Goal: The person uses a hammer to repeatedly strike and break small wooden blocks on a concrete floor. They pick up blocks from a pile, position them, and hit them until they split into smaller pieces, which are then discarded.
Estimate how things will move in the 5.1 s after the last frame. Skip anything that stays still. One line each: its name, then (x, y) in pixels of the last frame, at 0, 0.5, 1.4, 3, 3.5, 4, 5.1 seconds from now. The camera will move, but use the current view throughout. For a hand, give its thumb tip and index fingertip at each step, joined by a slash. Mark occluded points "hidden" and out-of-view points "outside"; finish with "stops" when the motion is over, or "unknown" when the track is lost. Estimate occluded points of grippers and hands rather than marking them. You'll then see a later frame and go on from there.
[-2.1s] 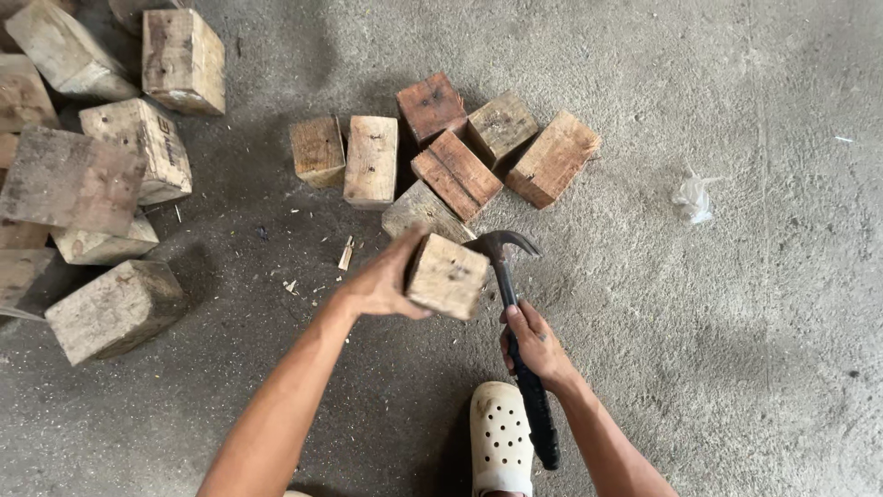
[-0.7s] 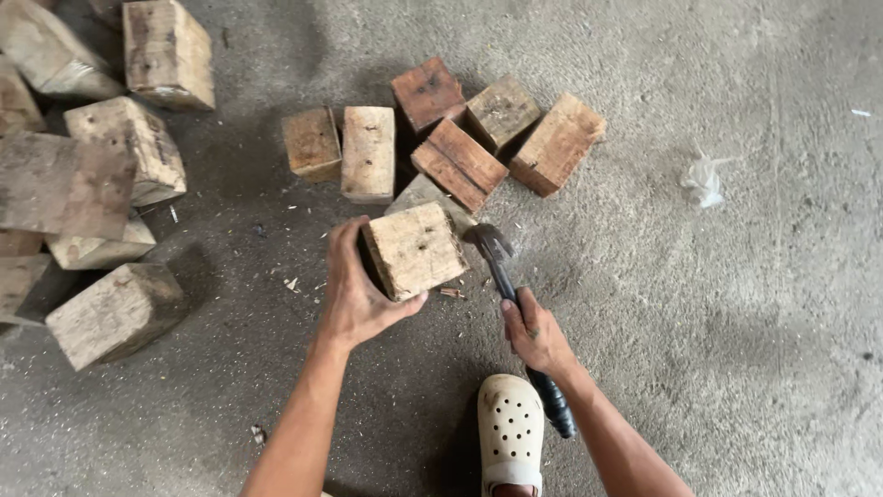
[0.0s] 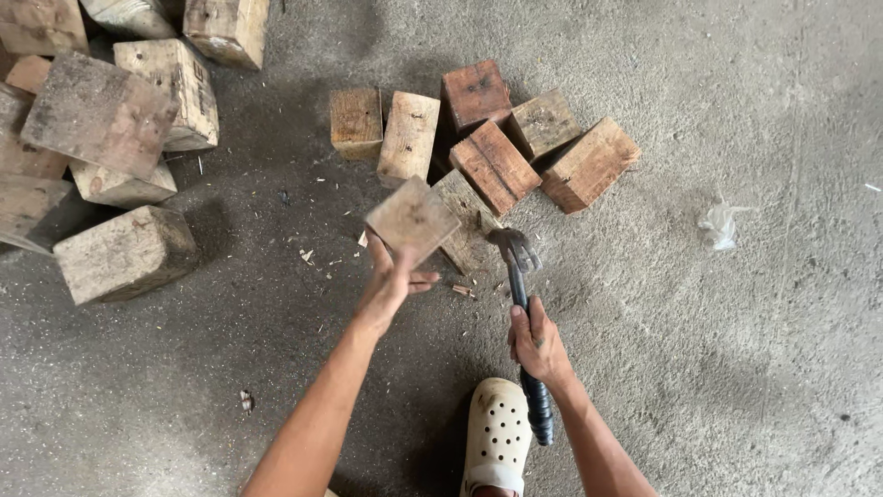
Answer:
claw hammer with black handle: (524, 318) (530, 327) (447, 319) (488, 326) (479, 312) (455, 308) (486, 382)
pale tan wooden block: (411, 224) (381, 244) (414, 256) (429, 262) (423, 257) (421, 255) (408, 261)
left hand: (411, 253)/(400, 230) (399, 292)/(337, 235) (416, 304)/(364, 243) (418, 307)/(364, 243) (424, 302)/(371, 244) (420, 305)/(366, 244) (432, 279)/(431, 269)
right hand: (516, 307)/(518, 319) (526, 321)/(523, 334) (454, 322)/(451, 328) (476, 318)/(481, 323) (480, 322)/(480, 317) (462, 318)/(460, 325) (483, 388)/(493, 405)

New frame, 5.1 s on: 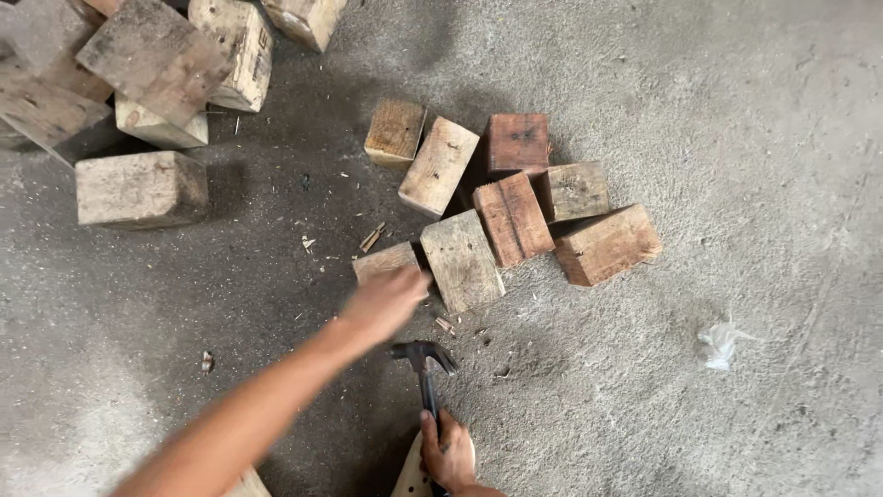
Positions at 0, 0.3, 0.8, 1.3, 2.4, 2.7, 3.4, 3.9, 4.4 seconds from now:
claw hammer with black handle: (429, 407) (429, 408) (434, 401) (435, 393) (449, 396) (453, 397) (479, 392) (357, 317) (349, 320)
pale tan wooden block: (389, 269) (381, 283) (398, 273) (484, 231) (371, 207) stops
gray-brown wooden block with nails: (48, 39) (48, 39) (48, 39) (48, 39) (309, 241) (273, 214) (313, 227) (337, 242) (335, 238)
left hand: (409, 296)/(410, 285) (175, 368)/(177, 334) (385, 327)/(385, 241) (505, 285)/(534, 205) (275, 313)/(310, 292) (281, 309)/(248, 264) (321, 268)/(247, 225) (340, 291)/(278, 236) (334, 284)/(272, 234)
right hand: (425, 413)/(429, 432) (425, 411)/(431, 427) (432, 398)/(431, 421) (424, 377)/(426, 393) (450, 394)/(446, 417) (452, 399)/(447, 424) (464, 428)/(464, 415) (362, 318)/(356, 322) (355, 308)/(346, 320)

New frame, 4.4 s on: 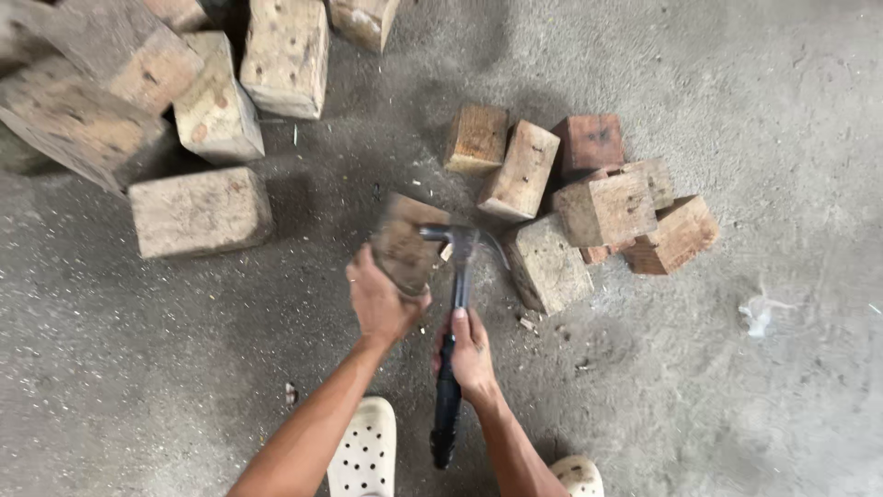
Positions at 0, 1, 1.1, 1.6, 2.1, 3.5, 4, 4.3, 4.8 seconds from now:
claw hammer with black handle: (455, 324) (540, 380) (456, 301) (525, 336) (632, 410) (498, 312) (500, 351) (523, 360) (499, 368)
gray-brown wooden block with nails: (408, 243) (413, 246) (407, 245) (412, 245) (407, 244) (418, 237) (436, 259) (442, 273) (395, 260)
left hand: (423, 290)/(363, 245) (427, 294)/(369, 244) (428, 296)/(370, 242) (424, 296)/(368, 241) (419, 290)/(365, 236) (438, 289)/(377, 236) (472, 360)/(421, 301) (413, 317)/(424, 225) (398, 307)/(355, 236)
right hand: (462, 312)/(450, 324) (479, 337)/(485, 331) (459, 314)/(467, 317) (493, 323)/(482, 326) (536, 357)/(516, 341) (483, 308)/(487, 305) (502, 336)/(489, 348) (524, 349)/(510, 360) (502, 364)/(489, 373)

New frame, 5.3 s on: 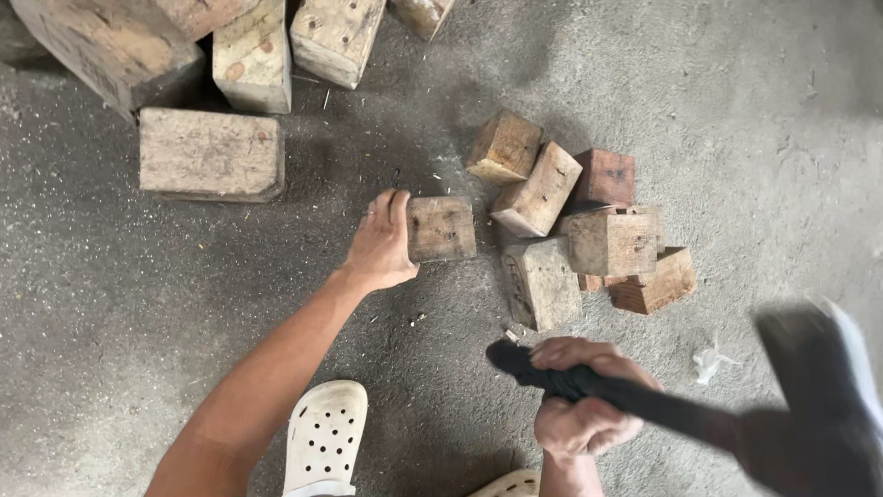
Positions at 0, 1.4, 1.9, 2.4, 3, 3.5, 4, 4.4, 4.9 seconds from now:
claw hammer with black handle: (676, 411) (495, 294) (606, 417) (708, 417) (731, 392) (535, 288) (487, 303) (488, 335) (485, 306)
left hand: (413, 274)/(399, 192) (397, 268)/(411, 193) (396, 260)/(412, 194) (398, 264)/(416, 197) (398, 266)/(414, 199) (402, 271)/(417, 204) (403, 271)/(418, 201) (396, 272)/(411, 201) (393, 266)/(408, 202)
right hand: (600, 403)/(585, 368) (491, 309)/(490, 299) (538, 372)/(545, 367) (713, 429)/(683, 391) (698, 380)/(666, 349) (533, 308)/(521, 310) (478, 306)/(485, 304) (490, 326)/(474, 335) (486, 308)/(480, 309)

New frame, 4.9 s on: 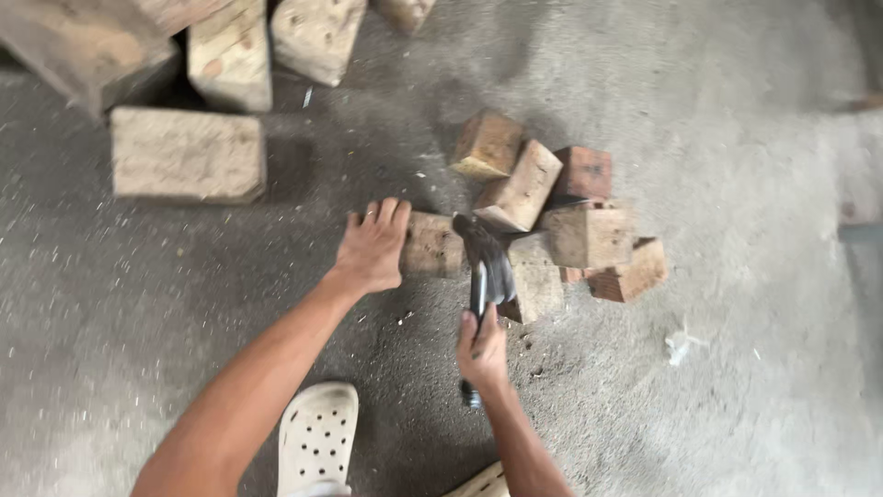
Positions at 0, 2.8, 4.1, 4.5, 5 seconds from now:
claw hammer with black handle: (479, 304) (458, 333) (439, 352) stops
gray-brown wooden block with nails: (432, 244) (495, 141) stops
dark-stained reddish-gray wooden block: hidden (412, 235) (403, 207) (439, 164) (459, 161)
left hand: (386, 267)/(400, 203) (432, 217)/(431, 189) (389, 190)/(368, 184) (451, 215)/(397, 130) (462, 207)/(422, 118)
right hand: (480, 305)/(474, 306) (450, 329)/(455, 337) (432, 352)/(438, 364) (433, 354)/(440, 366) (432, 360)/(436, 365)

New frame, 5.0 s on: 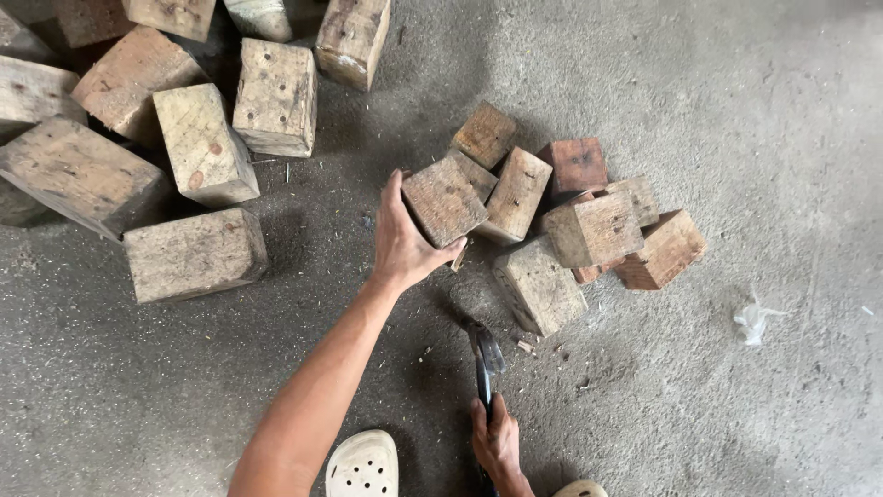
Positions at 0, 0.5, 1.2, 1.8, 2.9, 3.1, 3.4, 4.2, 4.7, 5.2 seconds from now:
claw hammer with black handle: (486, 387) (610, 263) (510, 285) (512, 274) (507, 368) (490, 392) (486, 401) (485, 403) (468, 371) (466, 341)
dark-stained reddish-gray wooden block: (443, 202) (451, 204) (454, 207) (450, 201) (435, 223) (408, 261) (343, 279) (355, 281) (357, 285) (350, 289)
left hand: (461, 244)/(394, 173) (465, 249)/(408, 175) (472, 256)/(412, 176) (470, 252)/(411, 175) (437, 235)/(410, 201) (350, 241)/(410, 254) (358, 314)/(336, 305) (346, 319)/(324, 241) (365, 318)/(358, 248) (363, 314)/(354, 250)
right hand: (477, 398)/(484, 401) (558, 301)/(548, 298) (514, 278)/(513, 294) (504, 269)/(504, 282) (504, 363)/(492, 380) (486, 378)/(483, 396) (480, 385)/(482, 402) (474, 391)/(478, 401) (468, 377)/(458, 393) (463, 349)/(455, 365)

